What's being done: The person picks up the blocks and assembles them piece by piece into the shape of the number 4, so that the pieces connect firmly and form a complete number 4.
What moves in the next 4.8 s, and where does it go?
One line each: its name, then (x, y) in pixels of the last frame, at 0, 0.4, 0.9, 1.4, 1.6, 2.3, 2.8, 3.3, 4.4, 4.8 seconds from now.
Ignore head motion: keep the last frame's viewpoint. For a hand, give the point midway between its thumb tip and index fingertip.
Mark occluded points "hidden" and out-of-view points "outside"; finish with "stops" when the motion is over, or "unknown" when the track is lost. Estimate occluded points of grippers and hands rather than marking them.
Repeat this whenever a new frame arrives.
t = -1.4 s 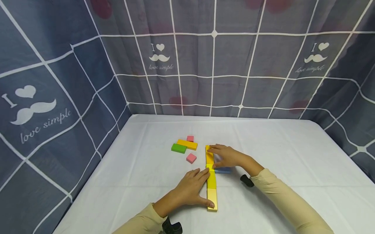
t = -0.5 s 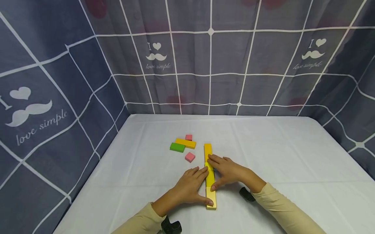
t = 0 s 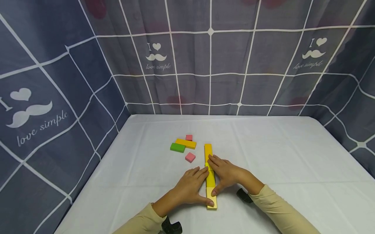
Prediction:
green rectangular block: (178, 148) (178, 148) (178, 148) (178, 148) (178, 148) (180, 149) (178, 155) (179, 156) (203, 161) (204, 161)

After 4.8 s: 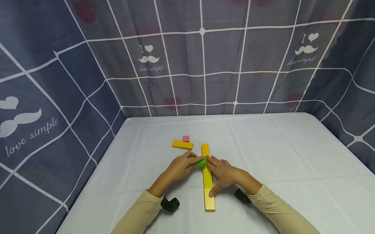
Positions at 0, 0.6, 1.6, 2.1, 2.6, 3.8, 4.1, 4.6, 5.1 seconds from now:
green rectangular block: (200, 162) (196, 167) stops
left hand: (198, 163) (194, 168) (196, 170) (196, 170) (196, 170) (196, 171) (196, 169) (194, 166) (190, 160)

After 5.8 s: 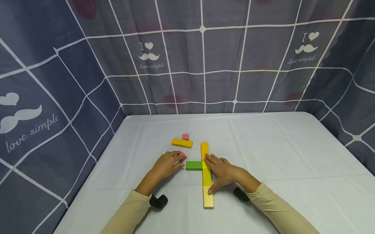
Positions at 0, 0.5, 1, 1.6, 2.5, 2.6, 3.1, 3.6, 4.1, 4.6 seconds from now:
small pink square block: (182, 157) (181, 164) stops
left hand: (183, 163) (181, 166) (180, 167) (181, 167) (179, 165) (179, 165) (180, 165) (184, 152) (191, 151) (189, 153)

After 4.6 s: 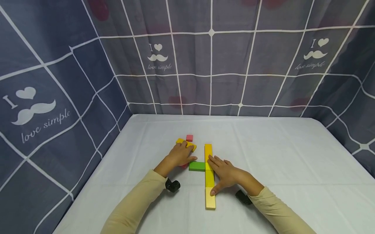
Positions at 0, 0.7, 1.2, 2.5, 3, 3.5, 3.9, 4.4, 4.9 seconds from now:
long yellow block: (187, 144) (188, 147) (189, 148) (191, 150) stops
left hand: (194, 154) (192, 152) (191, 152) (189, 154) (190, 154) (190, 154) (190, 155) (190, 155) (191, 144)

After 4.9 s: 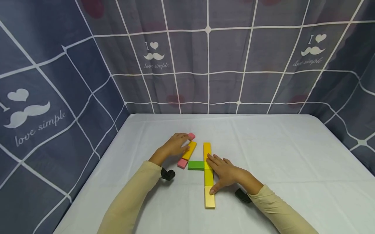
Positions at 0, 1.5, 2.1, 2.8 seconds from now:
left hand: (189, 144) (198, 143) unknown

